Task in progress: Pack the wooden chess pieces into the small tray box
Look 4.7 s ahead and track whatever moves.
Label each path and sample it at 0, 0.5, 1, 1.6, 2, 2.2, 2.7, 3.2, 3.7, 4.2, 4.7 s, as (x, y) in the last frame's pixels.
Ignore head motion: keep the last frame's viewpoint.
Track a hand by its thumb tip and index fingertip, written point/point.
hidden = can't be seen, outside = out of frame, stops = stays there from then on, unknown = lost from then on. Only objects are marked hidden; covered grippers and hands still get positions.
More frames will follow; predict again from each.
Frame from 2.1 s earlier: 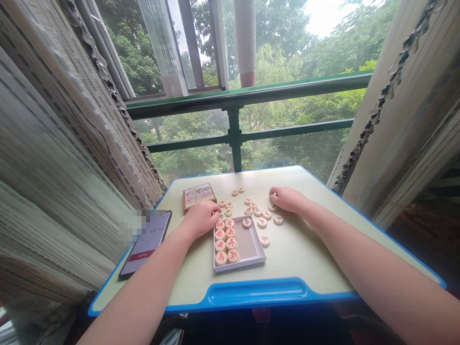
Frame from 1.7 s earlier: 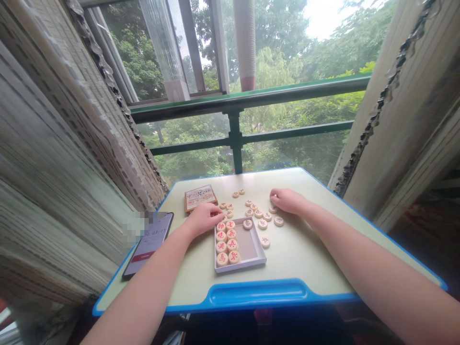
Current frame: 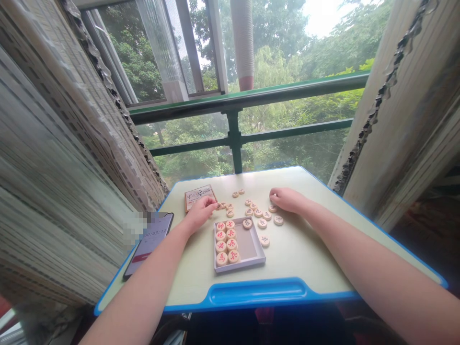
round wooden chess piece: (213, 204) (213, 202) (213, 203) (217, 210) (219, 211) stops
left hand: (218, 204)/(215, 206) (218, 202)/(216, 201) (219, 203)/(216, 203) (221, 205)/(219, 208) (221, 207)/(220, 208) (222, 208)/(220, 207) (222, 207)/(220, 207) (220, 213)/(218, 207) stops
right hand: (273, 196)/(270, 199) (273, 196)/(270, 199) (273, 196)/(270, 199) (273, 196)/(271, 199) (273, 196)/(270, 199) (273, 196)/(270, 199) (258, 206)/(260, 205) (259, 211)/(262, 210) (258, 207)/(261, 210) (268, 203)/(260, 207) (267, 203)/(261, 207)

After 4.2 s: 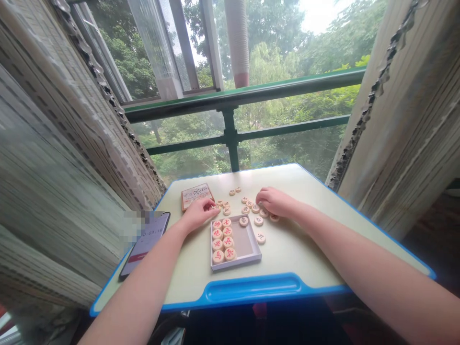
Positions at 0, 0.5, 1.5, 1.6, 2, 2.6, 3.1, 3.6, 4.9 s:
round wooden chess piece: (232, 193) (232, 193) (232, 193) (232, 193) (232, 193) (232, 193) (232, 193) (233, 193) (245, 219)
left hand: (221, 210)/(216, 209) (220, 213)/(219, 209) (221, 214)/(218, 210) (222, 214)/(218, 211) (221, 214)/(217, 211) (222, 213)/(217, 210) (221, 214)/(219, 210) (221, 213)/(219, 209) (218, 198)/(217, 212)
right hand: (264, 200)/(257, 205) (264, 200)/(258, 204) (276, 195)/(269, 197) (276, 195)/(269, 197) (269, 199)/(269, 201) (264, 200)/(269, 202) (261, 194)/(261, 195) (233, 195)/(233, 197) (248, 219)/(244, 219)

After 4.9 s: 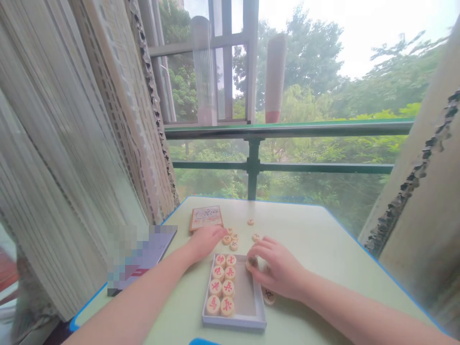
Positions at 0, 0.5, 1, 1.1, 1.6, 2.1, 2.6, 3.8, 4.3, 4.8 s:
round wooden chess piece: (254, 250) (254, 250) (254, 250) (254, 250) (254, 250) (254, 250) (254, 250) (254, 250) (254, 250) (262, 257)
left hand: (227, 228)/(222, 243) (232, 223)/(227, 238) (228, 230)/(222, 239) (230, 232)/(224, 242) (225, 224)/(227, 237) (228, 230)/(227, 244) (229, 235)/(220, 251) stops
right hand: (255, 264)/(250, 263) (252, 266)/(246, 264) (262, 243)/(255, 237) (268, 237)/(262, 234) (275, 249)/(274, 255) (278, 250)/(275, 253) (279, 250)/(275, 254) (275, 262)/(269, 260) (280, 240)/(275, 239) (265, 258)/(262, 260)

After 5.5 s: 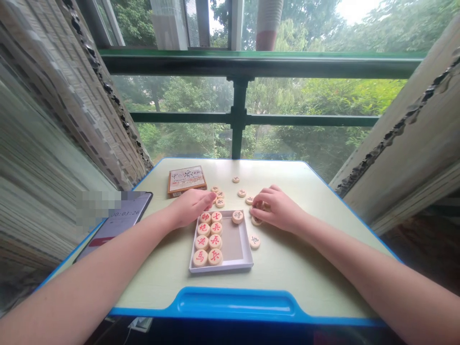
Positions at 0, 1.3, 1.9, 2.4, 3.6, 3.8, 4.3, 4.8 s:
round wooden chess piece: (254, 212) (239, 234) (237, 228) stops
round wooden chess piece: (212, 199) (212, 199) (212, 199) (212, 199) (212, 199) (213, 197) (215, 191) (233, 207)
left hand: (217, 194)/(209, 210) (220, 199)/(210, 211) (220, 199)/(209, 211) (204, 190)/(211, 194) (213, 198)/(216, 196) (212, 199)/(215, 194) (214, 195)/(218, 179) (235, 213)/(235, 202)
right hand: (252, 210)/(253, 208) (238, 233)/(241, 235) (240, 229)/(241, 231) (252, 207)/(250, 207) (276, 196)/(269, 200) (272, 196)/(267, 201) (261, 196)/(255, 193) (245, 213)/(236, 208)

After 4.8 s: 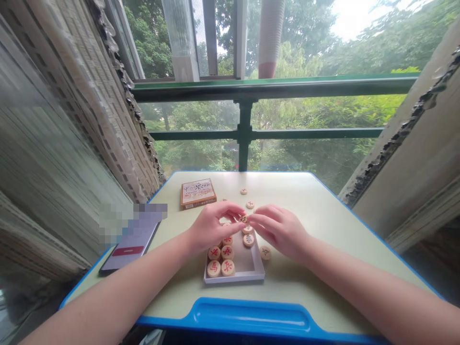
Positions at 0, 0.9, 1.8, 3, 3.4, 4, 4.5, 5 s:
round wooden chess piece: (244, 218) (247, 222) (248, 224) (248, 240) stops
left hand: (246, 225)/(245, 214) (247, 230)/(250, 223) (247, 233)/(249, 226) (218, 204)/(225, 206) (220, 205)/(226, 206) (221, 206)/(226, 207) (222, 207)/(227, 210) (223, 210)/(229, 211)
right hand: (255, 225)/(246, 220) (256, 232)/(250, 222) (254, 233)/(250, 228) (252, 244)/(246, 243) (251, 240)/(248, 242) (254, 239)/(251, 241) (267, 239)/(267, 241) (265, 236)/(270, 242)

